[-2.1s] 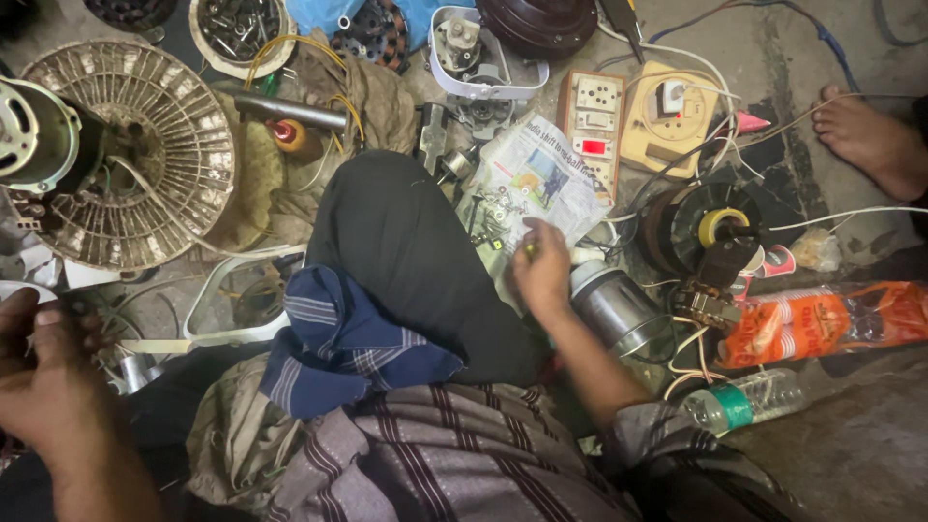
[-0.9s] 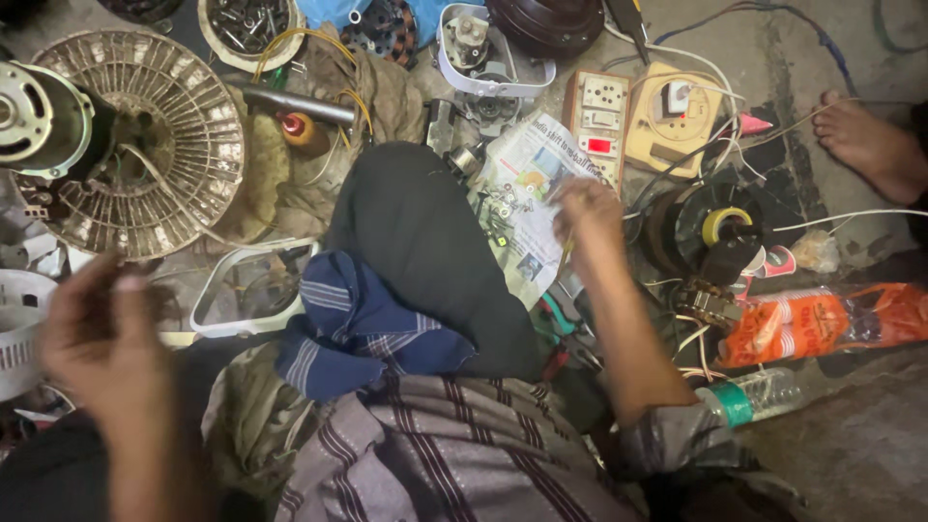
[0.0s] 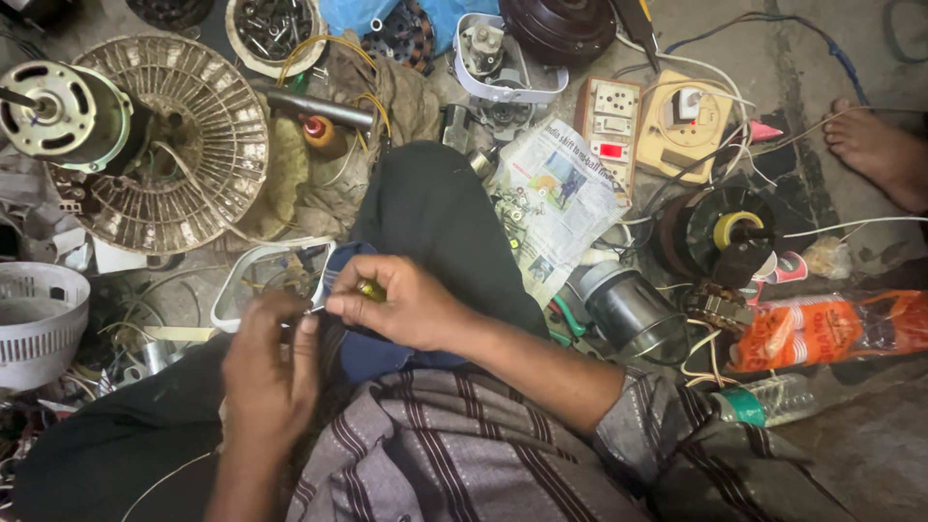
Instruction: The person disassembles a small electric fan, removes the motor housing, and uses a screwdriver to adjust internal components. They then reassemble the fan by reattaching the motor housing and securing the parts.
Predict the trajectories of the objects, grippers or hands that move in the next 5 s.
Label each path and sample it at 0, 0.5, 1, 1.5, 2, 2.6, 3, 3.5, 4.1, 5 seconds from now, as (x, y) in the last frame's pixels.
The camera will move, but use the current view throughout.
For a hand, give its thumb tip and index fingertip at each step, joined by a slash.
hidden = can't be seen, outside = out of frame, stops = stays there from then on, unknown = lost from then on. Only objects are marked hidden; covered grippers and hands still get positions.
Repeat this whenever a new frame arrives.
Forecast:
yellow-handled screwdriver: (368, 290) (318, 235) (248, 157) (160, 84) (161, 119) (231, 235) (275, 209) hidden hidden hidden
round metal fan motor: (70, 116) (70, 116) (70, 116) (70, 116) (70, 116) (101, 133) (130, 119) stops
small metal screw: (313, 310) (288, 328) hidden hidden hidden hidden hidden hidden hidden hidden
left hand: (304, 320)/(298, 311) (231, 306)/(258, 336) (156, 282)/(151, 257) (124, 220)/(129, 205) (127, 229)/(121, 210) (53, 173)/(60, 163) (174, 208)/(173, 197) (246, 138)/(253, 122) (330, 75)/(341, 60) (235, 177)/(223, 163)
right hand: (328, 305)/(334, 309) (304, 332)/(299, 318) (196, 172)/(179, 140) (115, 95)/(112, 78) (131, 122)/(109, 100) (141, 168)/(167, 178) (205, 143)/(216, 143) (220, 184)/(160, 137) (174, 193)/(134, 165) (196, 210)/(136, 183)

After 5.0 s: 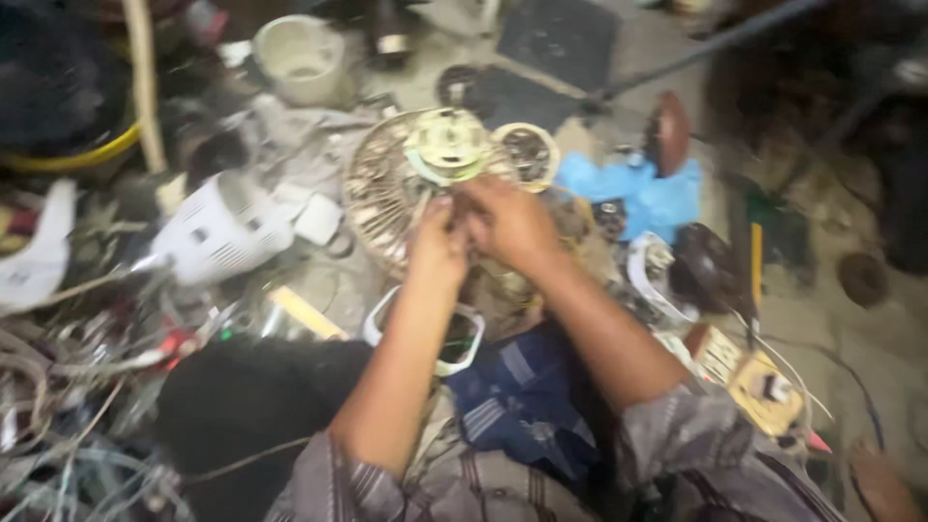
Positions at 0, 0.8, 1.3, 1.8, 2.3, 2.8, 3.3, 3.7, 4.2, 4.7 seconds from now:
yellow-handled screwdriver: hidden (496, 148) (476, 146) (467, 146) (459, 150) (450, 150) (459, 150) (458, 153) (482, 144) (585, 222)
left hand: (451, 213)/(451, 201) (457, 212)/(453, 206) (459, 212)/(457, 205) (460, 212)/(459, 205) (462, 213)/(459, 205) (460, 213)/(458, 205) (462, 214)/(460, 205) (461, 215)/(460, 206) (469, 209)/(467, 195) (487, 293)/(490, 283)
right hand: (468, 224)/(456, 188) (513, 130)/(518, 97) (480, 133)/(484, 101) (466, 141)/(468, 81) (463, 144)/(453, 84) (452, 144)/(445, 85) (459, 137)/(451, 83) (454, 144)/(446, 95) (478, 138)/(488, 105) (591, 205)/(613, 171)

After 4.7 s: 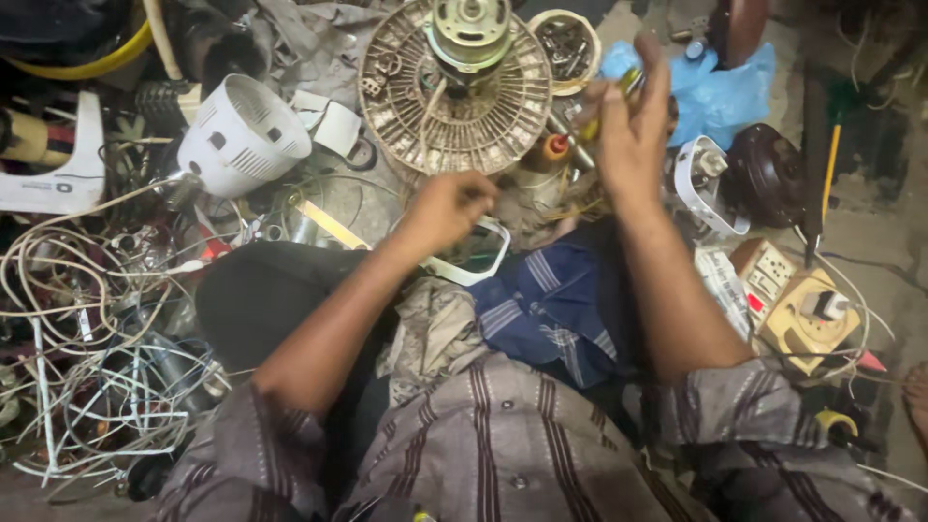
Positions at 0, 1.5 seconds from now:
left hand: (493, 203)/(496, 192) (530, 230)/(542, 198)
right hand: (611, 87)/(641, 39) (637, 303)/(640, 291)

